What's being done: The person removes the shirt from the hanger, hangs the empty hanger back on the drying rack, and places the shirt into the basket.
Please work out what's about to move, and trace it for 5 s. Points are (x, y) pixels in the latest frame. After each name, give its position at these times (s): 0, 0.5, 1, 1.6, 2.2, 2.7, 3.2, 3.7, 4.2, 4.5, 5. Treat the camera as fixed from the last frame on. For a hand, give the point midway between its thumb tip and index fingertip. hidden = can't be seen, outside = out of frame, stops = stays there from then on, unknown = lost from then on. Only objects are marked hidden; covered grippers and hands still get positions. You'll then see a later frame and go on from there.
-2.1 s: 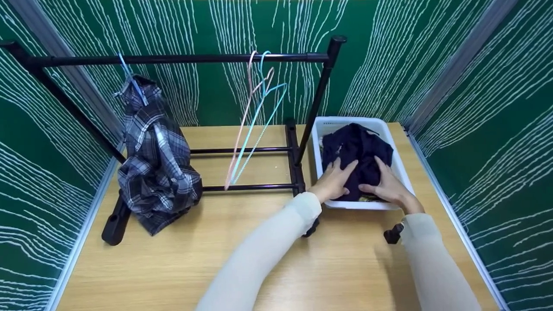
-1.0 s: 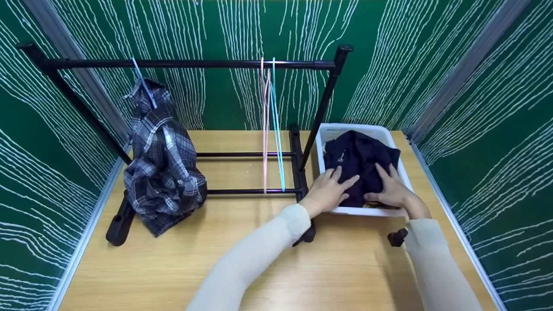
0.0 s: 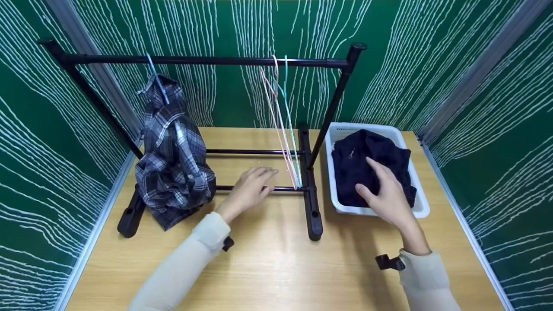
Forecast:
dark plaid shirt: (173, 159) (173, 159) (173, 159) (173, 159) (173, 159) (172, 156) (175, 158) (185, 160) (202, 156) (207, 153) (224, 149)
blue clothes hanger: (160, 85) (160, 85) (160, 85) (160, 85) (160, 84) (161, 85) (160, 90) (169, 98) (189, 98) (193, 93) (201, 83)
left hand: (287, 176) (263, 161) (223, 126) (163, 89) (158, 70) (166, 77) (169, 85) (167, 96) (177, 98) (177, 91) (185, 82)
right hand: (373, 170) (356, 172) (349, 169) (349, 166) (350, 170) (348, 172) (342, 174) (336, 173) stops

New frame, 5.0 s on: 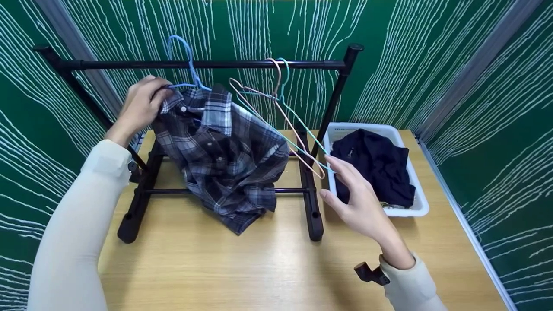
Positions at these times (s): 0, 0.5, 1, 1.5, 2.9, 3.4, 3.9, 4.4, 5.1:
dark plaid shirt: (225, 154) (236, 159) (243, 170) (250, 177) stops
blue clothes hanger: (199, 87) (219, 95) (241, 115) (258, 131) (260, 137) (259, 136) (259, 125) (256, 123) (254, 132)
left hand: (183, 86) (197, 92) (214, 111) (226, 126) (233, 135) (255, 132) (262, 129) (264, 127) (259, 126)
right hand: (334, 172) (332, 158) (302, 139) (297, 142) (300, 149) (298, 149) (296, 149) (293, 149) (302, 154)

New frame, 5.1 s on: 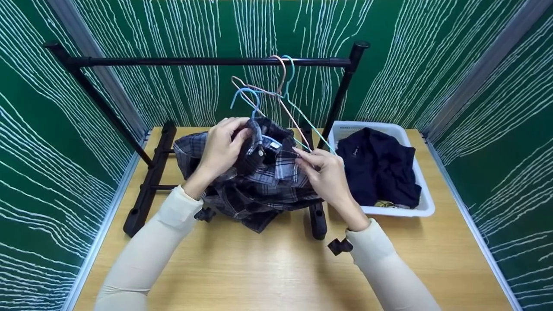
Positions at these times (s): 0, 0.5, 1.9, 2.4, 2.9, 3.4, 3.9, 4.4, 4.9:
left hand: (263, 124) (259, 122) (248, 120) (250, 122) (250, 122) (246, 121) stops
right hand: (306, 152) (315, 158) (338, 159) (329, 157) (335, 169) (333, 165) (333, 163) (314, 175) (329, 152)

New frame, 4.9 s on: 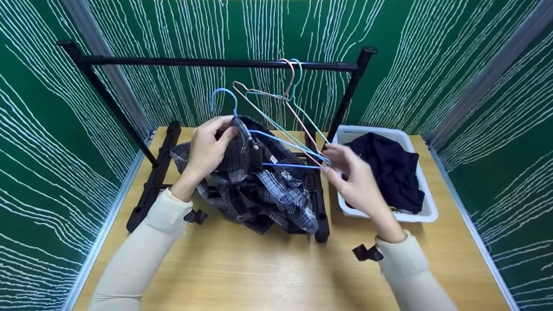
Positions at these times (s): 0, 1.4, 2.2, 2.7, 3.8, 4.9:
blue clothes hanger: (259, 136) (275, 142) (296, 142) (303, 141) (314, 135) (309, 133)
left hand: (250, 122) (272, 129) (264, 126) (257, 129) (241, 147) (204, 78)
right hand: (334, 156) (299, 144) (330, 138) (341, 137) (355, 134) (350, 134)

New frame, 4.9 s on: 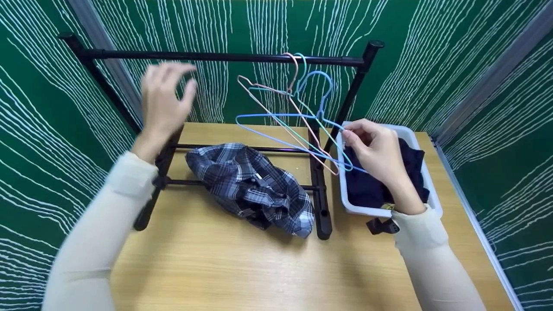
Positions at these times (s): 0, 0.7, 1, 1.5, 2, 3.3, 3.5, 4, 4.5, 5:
blue clothes hanger: (312, 130) (310, 126) (309, 116) (293, 95) (280, 104) (299, 106) stops
left hand: (206, 72) (195, 53) (192, 55) (191, 55) (192, 55) (192, 54) (192, 54) (191, 70) (218, 125) (230, 150)
right hand: (354, 131) (351, 130) (346, 123) (321, 103) (304, 106) (331, 108) (332, 110) (326, 120) (303, 151) (292, 180)

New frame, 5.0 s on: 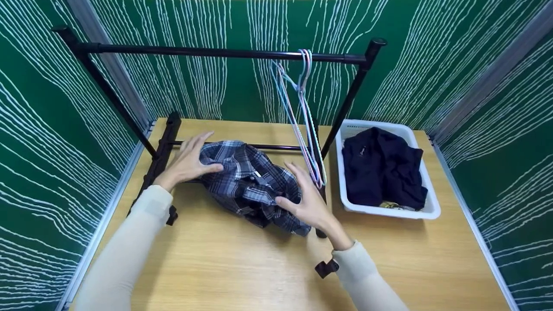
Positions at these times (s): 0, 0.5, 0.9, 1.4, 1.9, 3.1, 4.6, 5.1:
dark plaid shirt: (251, 184) (252, 184) (252, 185) (254, 186) (255, 186) (324, 209) (391, 160) (384, 162)
left hand: (229, 147) (237, 164) (246, 178) (250, 179) (258, 181) (316, 195) (398, 170) (388, 164)
right hand: (292, 179) (294, 190) (285, 193) (278, 189) (283, 186) (351, 200) (420, 164) (410, 170)

